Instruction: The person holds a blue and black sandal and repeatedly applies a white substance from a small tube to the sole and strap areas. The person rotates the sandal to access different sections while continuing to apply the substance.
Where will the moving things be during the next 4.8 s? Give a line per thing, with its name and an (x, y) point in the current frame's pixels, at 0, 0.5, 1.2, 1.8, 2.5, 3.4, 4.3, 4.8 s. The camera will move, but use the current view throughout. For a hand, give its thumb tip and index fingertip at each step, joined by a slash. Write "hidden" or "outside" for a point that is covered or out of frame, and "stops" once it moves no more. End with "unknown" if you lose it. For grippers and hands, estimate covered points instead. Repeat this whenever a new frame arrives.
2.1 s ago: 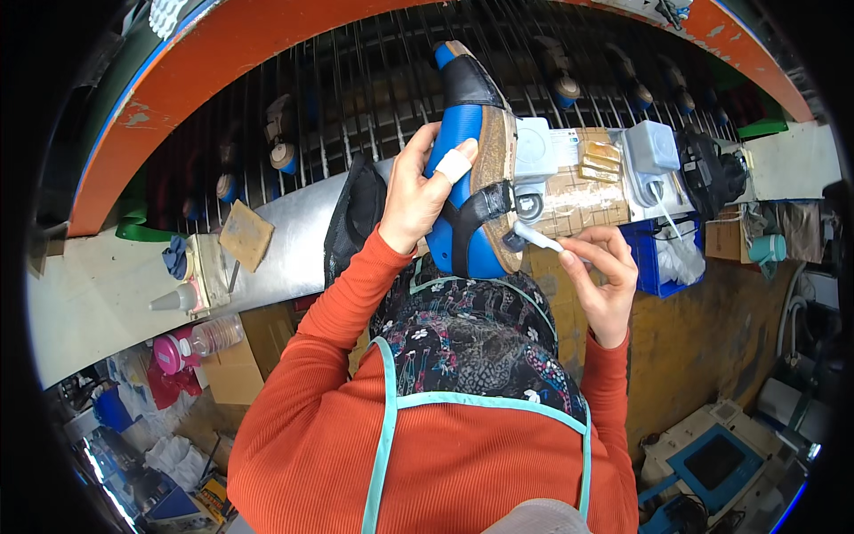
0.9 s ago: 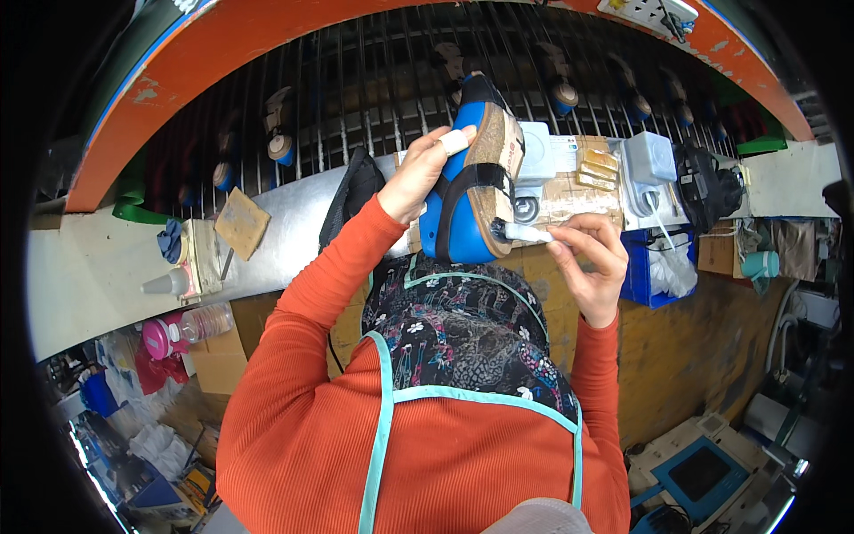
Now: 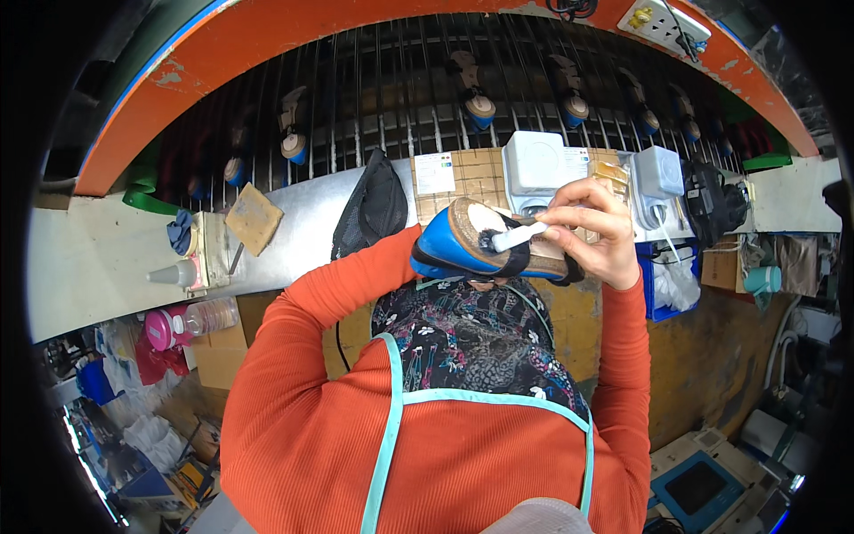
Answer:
black-strapped cork sandal on blue last: (491, 247) (488, 150) (489, 159) (448, 145) (364, 113) (348, 111) stops
black-strapped cork sandal on blue last: (474, 96) (474, 96) (474, 96) (474, 96) (477, 108) (476, 146) (408, 170) (473, 184)
small white glue brush: (518, 236) (524, 251) (523, 236) (498, 145) (482, 98) (539, 110) (552, 226) (550, 232)
left hand: (493, 251)/(535, 234) (471, 124)/(484, 128) (493, 153)/(494, 144) (416, 136)/(458, 140) (348, 116)/(370, 104) (451, 141)/(473, 141) (474, 190)/(416, 114) (493, 167)/(459, 102)
right hand: (544, 234)/(544, 216) (536, 261)/(542, 245) (542, 250)/(543, 236) (519, 164)/(524, 148) (483, 105)/(486, 119) (502, 152)/(532, 137) (559, 235)/(563, 236) (556, 242)/(550, 247)

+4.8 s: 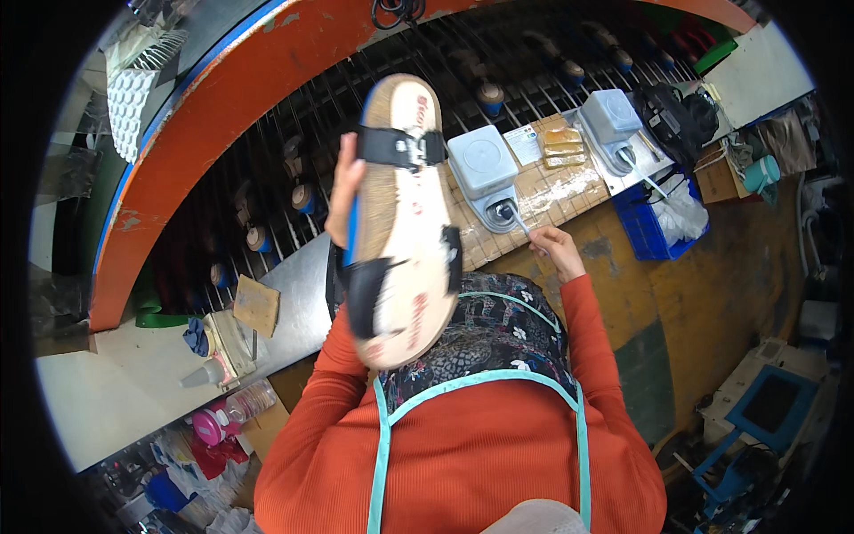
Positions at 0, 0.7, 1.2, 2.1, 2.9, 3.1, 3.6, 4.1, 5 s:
black-strapped cork sandal on blue last: (398, 220) (438, 207) (435, 207) (441, 215) (433, 204) (427, 200) (429, 196) (428, 195) (418, 188)
small white glue brush: (520, 223) (476, 173) (481, 111) (495, 153) (495, 166) (493, 204) (480, 174) (478, 175) (485, 203)
left hand: (404, 199)/(348, 156) (416, 182)/(403, 157) (414, 191)/(406, 170) (425, 199)/(426, 174) (419, 183)/(411, 157) (412, 181)/(402, 155) (411, 180)/(413, 158) (412, 183)/(416, 165) (400, 171)/(387, 147)
right hand: (530, 230)/(527, 237) (501, 194)/(501, 175) (521, 136)/(522, 118) (525, 165)/(525, 145) (522, 177)/(523, 160) (519, 210)/(517, 193) (512, 201)/(519, 181) (509, 196)/(520, 174) (513, 212)/(513, 196)

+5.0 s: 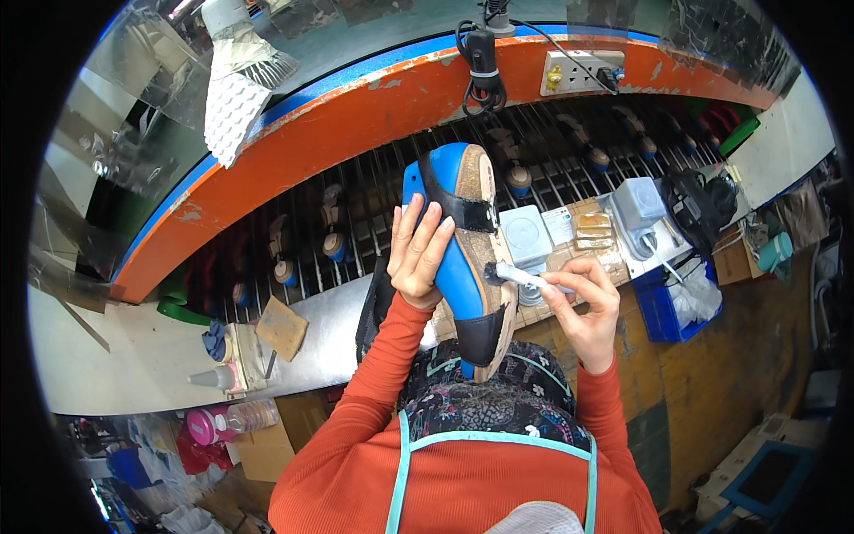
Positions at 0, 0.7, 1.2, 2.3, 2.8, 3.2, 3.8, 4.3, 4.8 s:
black-strapped cork sandal on blue last: (467, 256) (475, 262) (467, 255) (463, 244) (470, 239) (467, 239) (465, 248) (465, 245) (482, 258)
small white glue brush: (523, 278) (532, 306) (527, 305) (522, 297) (522, 294) (529, 292) (524, 288) (526, 290) (518, 275)
left hand: (456, 239)/(451, 216) (462, 234)/(448, 211) (452, 233)/(442, 211) (449, 227)/(438, 198) (461, 231)/(444, 198) (450, 234)/(441, 200) (450, 242)/(443, 207) (451, 242)/(445, 207) (470, 255)/(460, 222)
right hand: (545, 289)/(547, 275) (552, 305)/(559, 290) (542, 320)/(543, 306) (532, 309)/(538, 293) (531, 296)/(534, 282) (539, 305)/(539, 293) (540, 306)/(543, 294) (535, 300)/(540, 288) (528, 287)/(531, 272)

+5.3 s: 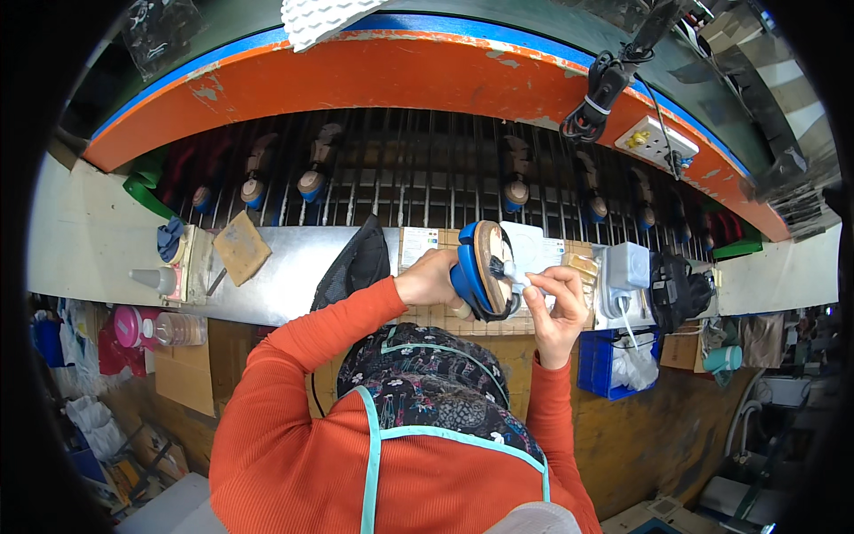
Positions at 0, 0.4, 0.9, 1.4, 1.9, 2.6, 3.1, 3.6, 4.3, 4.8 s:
black-strapped cork sandal on blue last: (483, 270) (490, 280) (491, 292) (482, 305) (389, 256) (419, 254) (486, 278) (476, 274) (485, 272) (482, 271)
small white glue brush: (520, 276) (529, 278) (529, 284) (528, 300) (517, 308) (513, 317) (518, 275) (519, 238) (524, 250) (516, 273)
left hand: (461, 311)/(474, 273) (467, 345)/(490, 306) (470, 350)/(498, 318) (456, 364)/(505, 333) (328, 223)/(439, 217) (388, 211)/(432, 222) (469, 254)/(493, 265) (468, 268)/(477, 259) (475, 257)/(485, 261) (468, 232)/(497, 255)
right hand: (523, 288)/(530, 274) (533, 286)/(540, 273) (536, 291)/(542, 279) (540, 308)/(546, 298) (527, 321)/(529, 321) (520, 326)/(517, 327) (528, 297)/(537, 283) (532, 265)/(541, 252) (540, 272)/(549, 257) (538, 283)/(544, 269)

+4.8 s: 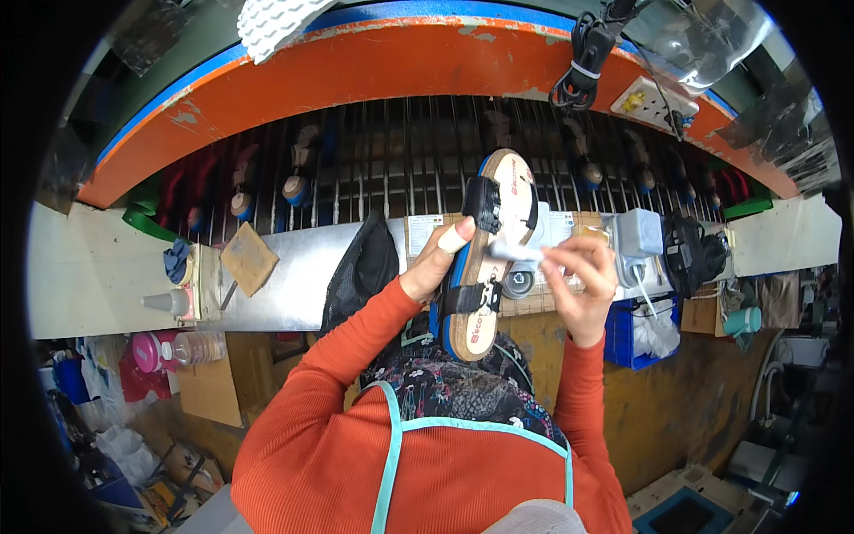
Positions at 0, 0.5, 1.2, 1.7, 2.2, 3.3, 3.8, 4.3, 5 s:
black-strapped cork sandal on blue last: (486, 254) (472, 246) (473, 253) (468, 243) (473, 240) (460, 241) (460, 241) (460, 241) (465, 281)
small white glue brush: (520, 252) (516, 253) (510, 238) (499, 265) (499, 282) (506, 317) (500, 290) (498, 300) (488, 301)
left hand: (465, 216)/(500, 236) (444, 193)/(491, 205) (456, 215)/(482, 231) (454, 203)/(481, 218) (461, 200)/(484, 210) (446, 203)/(466, 209) (456, 212)/(463, 209) (452, 197)/(470, 205) (472, 231)/(501, 245)
right hand: (544, 260)/(548, 246) (533, 275)/(538, 263) (526, 265)/(535, 251) (518, 283)/(523, 267) (519, 294)/(521, 281) (520, 324)/(521, 313) (519, 309)/(524, 295) (519, 312)/(522, 298) (514, 298)/(510, 285)

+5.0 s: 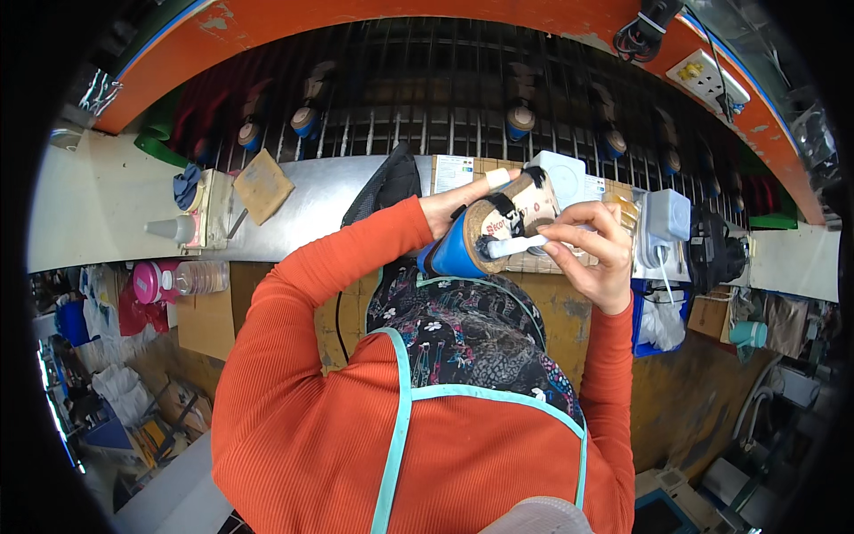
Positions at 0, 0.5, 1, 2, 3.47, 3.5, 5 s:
black-strapped cork sandal on blue last: (491, 224) (497, 258) (504, 272) (506, 261) (498, 184) (498, 182) (395, 124)
small white glue brush: (518, 244) (519, 244) (515, 244) (554, 240) (551, 163) (552, 157) hidden
left hand: (506, 173)/(533, 193) (520, 224)/(541, 283) (528, 229)/(551, 296) (529, 209)/(564, 275) (483, 162)/(499, 173) (484, 162)/(501, 172) (370, 97)/(396, 98)
right hand: (546, 246)/(545, 231) (547, 240)/(543, 222) (548, 236)/(544, 221) (583, 241)/(583, 225) (560, 190)/(572, 179) (561, 186)/(573, 175) (473, 130)/(497, 112)

